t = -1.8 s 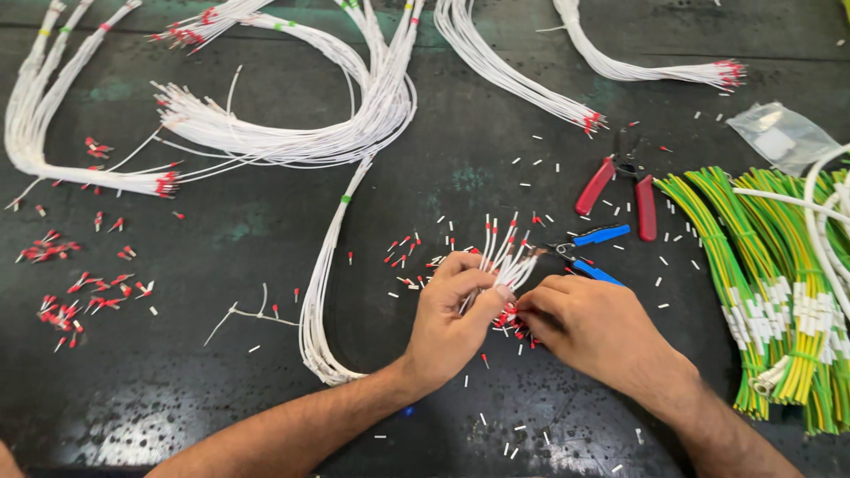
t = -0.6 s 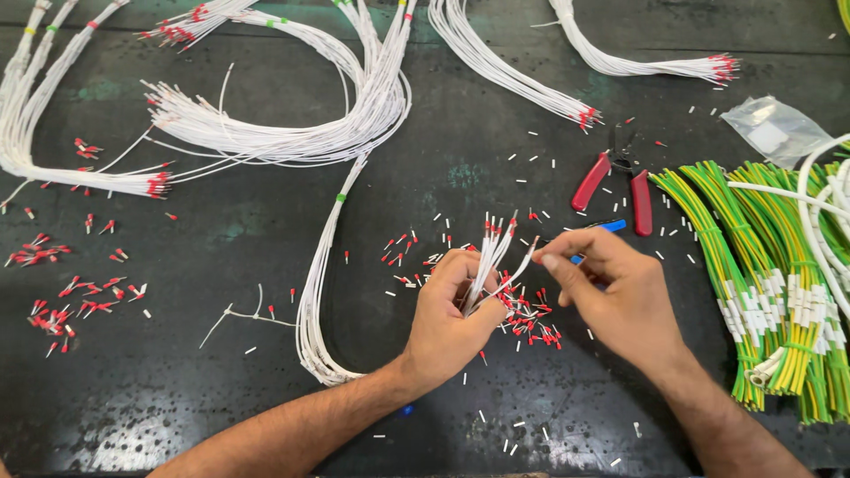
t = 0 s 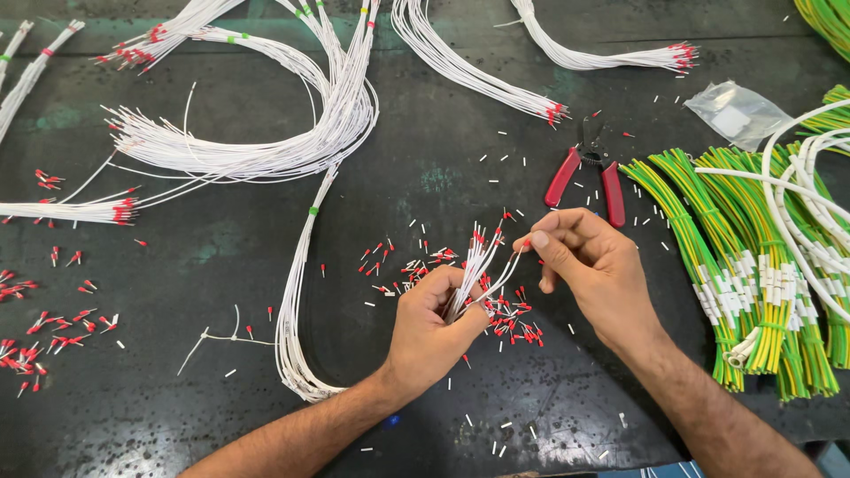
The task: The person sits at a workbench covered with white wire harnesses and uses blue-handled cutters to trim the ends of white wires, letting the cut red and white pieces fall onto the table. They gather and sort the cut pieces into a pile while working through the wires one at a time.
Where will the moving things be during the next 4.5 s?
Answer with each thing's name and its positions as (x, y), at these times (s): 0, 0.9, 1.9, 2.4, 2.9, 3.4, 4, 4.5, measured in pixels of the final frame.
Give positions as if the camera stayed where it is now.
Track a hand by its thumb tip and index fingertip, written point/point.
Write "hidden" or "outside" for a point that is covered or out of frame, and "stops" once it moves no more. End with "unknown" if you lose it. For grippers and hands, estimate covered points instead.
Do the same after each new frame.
small red wire ferrule: hidden hidden hidden hidden (526, 243) (518, 243) (515, 245) (490, 280)
left hand: (482, 309)/(476, 301) (474, 299)/(471, 293) (471, 291)/(474, 289) (470, 285)/(479, 282) (478, 290)/(483, 279) (483, 293)/(490, 284) (483, 293)/(489, 284) (477, 287)/(479, 283)
right hand: (543, 237)/(536, 232) (532, 253)/(528, 244) (505, 310)/(493, 294) (519, 265)/(518, 243) (528, 254)/(528, 234) (535, 243)/(526, 229) (531, 246)/(521, 235) (507, 276)/(506, 273)

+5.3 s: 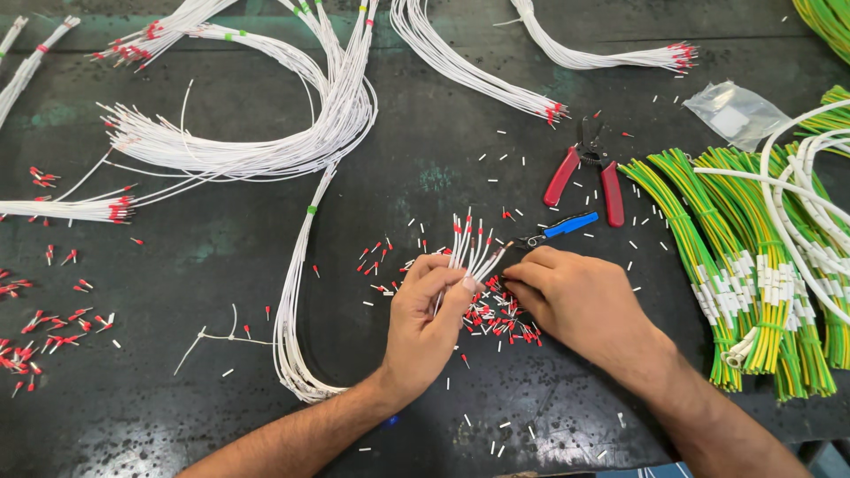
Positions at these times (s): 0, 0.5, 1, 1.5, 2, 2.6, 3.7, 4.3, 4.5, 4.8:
white wire bundle with green tie and red tips: (284, 348) (284, 346) (281, 345) (279, 349) (281, 344) (281, 340) (282, 353) (299, 359) stops
left hand: (468, 285)/(478, 286) (466, 286)/(477, 280) (470, 296)/(478, 281) (473, 296)/(482, 283) (472, 291)/(481, 281) (468, 287)/(478, 275) (465, 281)/(473, 267) (478, 288)/(481, 283) (481, 289)/(490, 289) (478, 290)/(481, 276)
right hand: (512, 289)/(513, 277) (509, 284)/(519, 273) (531, 247)/(526, 229) (542, 238)/(534, 226) (540, 240)/(531, 228) (531, 244)/(524, 231) (499, 291)/(508, 256) (511, 312)/(514, 291) (513, 312)/(513, 283) (509, 312)/(504, 275)

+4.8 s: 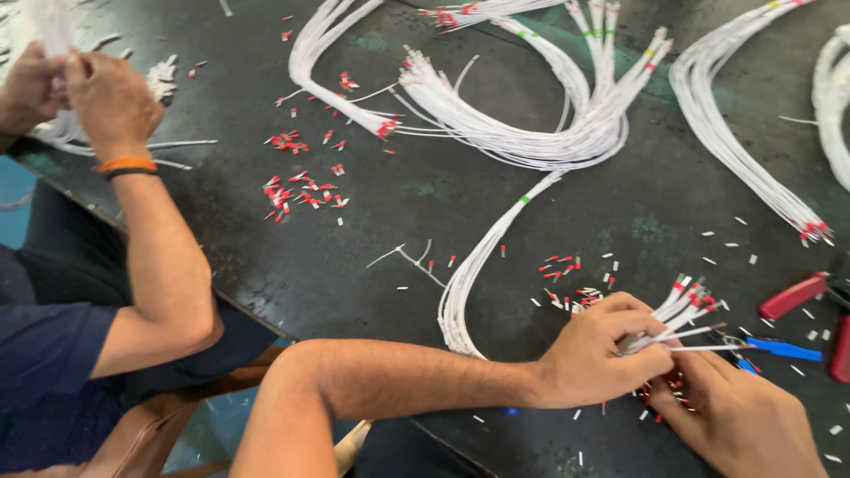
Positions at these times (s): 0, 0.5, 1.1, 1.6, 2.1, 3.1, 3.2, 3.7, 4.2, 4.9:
white wire bundle with green tie and red tips: (453, 313) (455, 307) (462, 302) (468, 299) (469, 296) stops
left hand: (662, 355)/(666, 344) (654, 359)/(668, 343) (654, 352)/(665, 345) (670, 350)/(674, 352) (672, 350)/(666, 354) (659, 342)/(659, 327) (662, 342)/(662, 333) (662, 339)/(656, 347) stops
right hand: (656, 393)/(669, 356) (676, 372)/(679, 354) (708, 354)/(714, 320) (752, 350)/(743, 332) (760, 354)/(752, 337) (665, 374)/(672, 361) (667, 371)/(677, 360) (706, 347)/(709, 330) (732, 344)/(725, 328) (746, 349)/(737, 328)

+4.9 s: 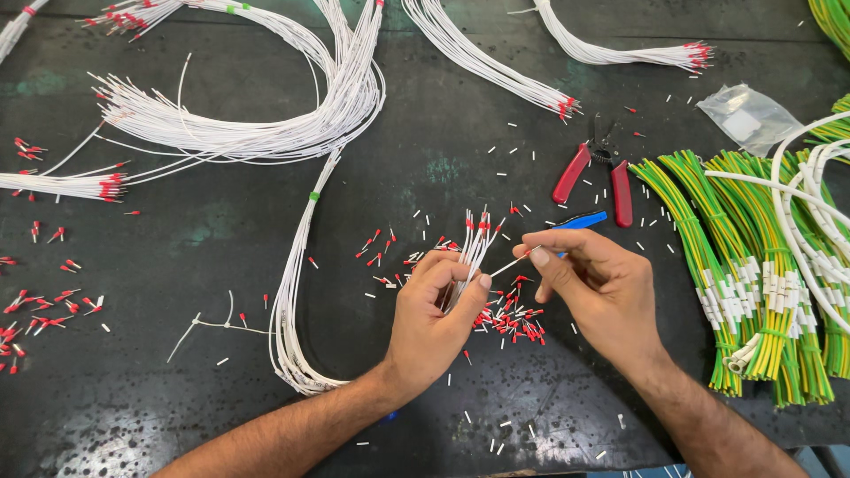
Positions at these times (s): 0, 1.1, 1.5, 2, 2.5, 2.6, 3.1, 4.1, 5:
small red wire ferrule: hidden hidden hidden hidden hidden hidden (527, 241) (512, 256) hidden
left hand: (484, 284)/(481, 291) (480, 285)/(476, 279) (471, 278)/(487, 290) (476, 280)/(484, 272) (484, 288)/(483, 277) (484, 291)/(483, 281) stops
right hand: (540, 257)/(529, 240) (505, 309)/(511, 298) (511, 290)/(517, 278) (509, 282)/(509, 269) (530, 254)/(525, 235) (538, 247)/(531, 232) (543, 239)/(531, 228) (525, 264)/(517, 242) (493, 331)/(489, 317)

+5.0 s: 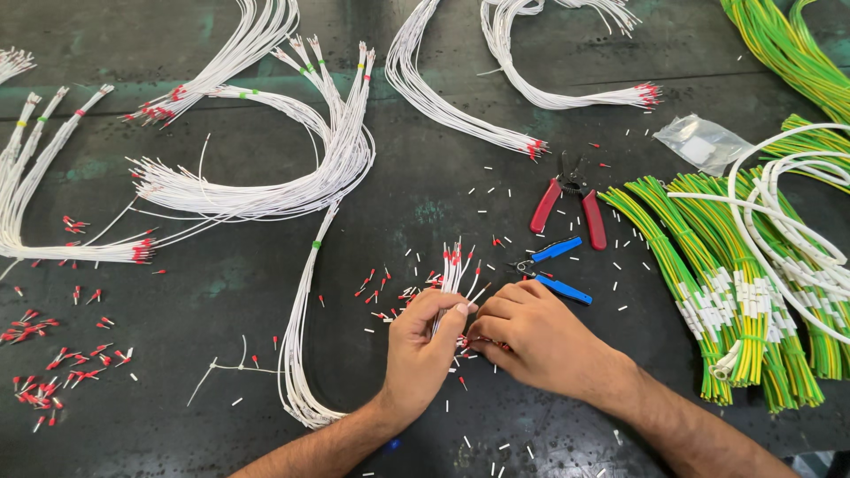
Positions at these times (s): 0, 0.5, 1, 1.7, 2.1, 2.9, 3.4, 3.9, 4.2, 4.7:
white wire bundle with green tie and red tips: (290, 374) (292, 365) (294, 334) (290, 374) (290, 375) (289, 381) (285, 394) (277, 436) (279, 438) (308, 414)
left hand: (459, 309)/(469, 310) (450, 305)/(461, 305) (444, 305)/(456, 307) (460, 310)/(467, 309) (462, 311)/(469, 310) (458, 311)/(465, 311) (447, 304)/(455, 303) (473, 349)/(478, 333) (493, 374)/(501, 358) (488, 361)/(483, 320)
right hand: (480, 352)/(476, 339) (481, 320)/(478, 313) (490, 312)/(488, 306) (509, 277)/(501, 258) (511, 276)/(498, 267) (485, 302)/(483, 276) (472, 380)/(485, 329) (464, 403)/(467, 374) (470, 386)/(469, 388) (478, 341)/(465, 342)

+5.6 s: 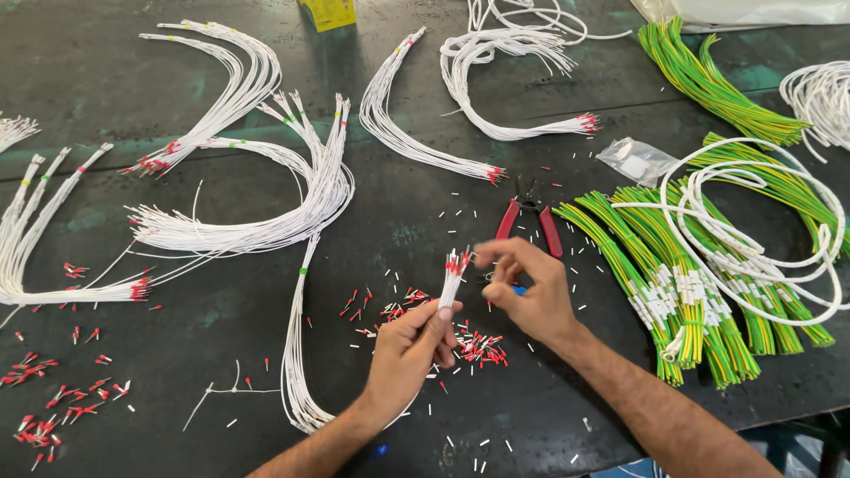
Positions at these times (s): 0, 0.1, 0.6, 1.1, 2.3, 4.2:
white wire bundle with green tie and red tips: (292, 386) (292, 387) (293, 384) (294, 384) (295, 388) outside
left hand: (442, 314)/(460, 305) (444, 318)/(462, 308) (450, 323)/(467, 314) (447, 321)/(465, 315) (449, 317)/(460, 340) outside
right hand: (477, 295)/(479, 256) (493, 285)/(479, 239) (506, 279)/(462, 249) (510, 264)/(464, 245) (453, 310)/(437, 303) outside

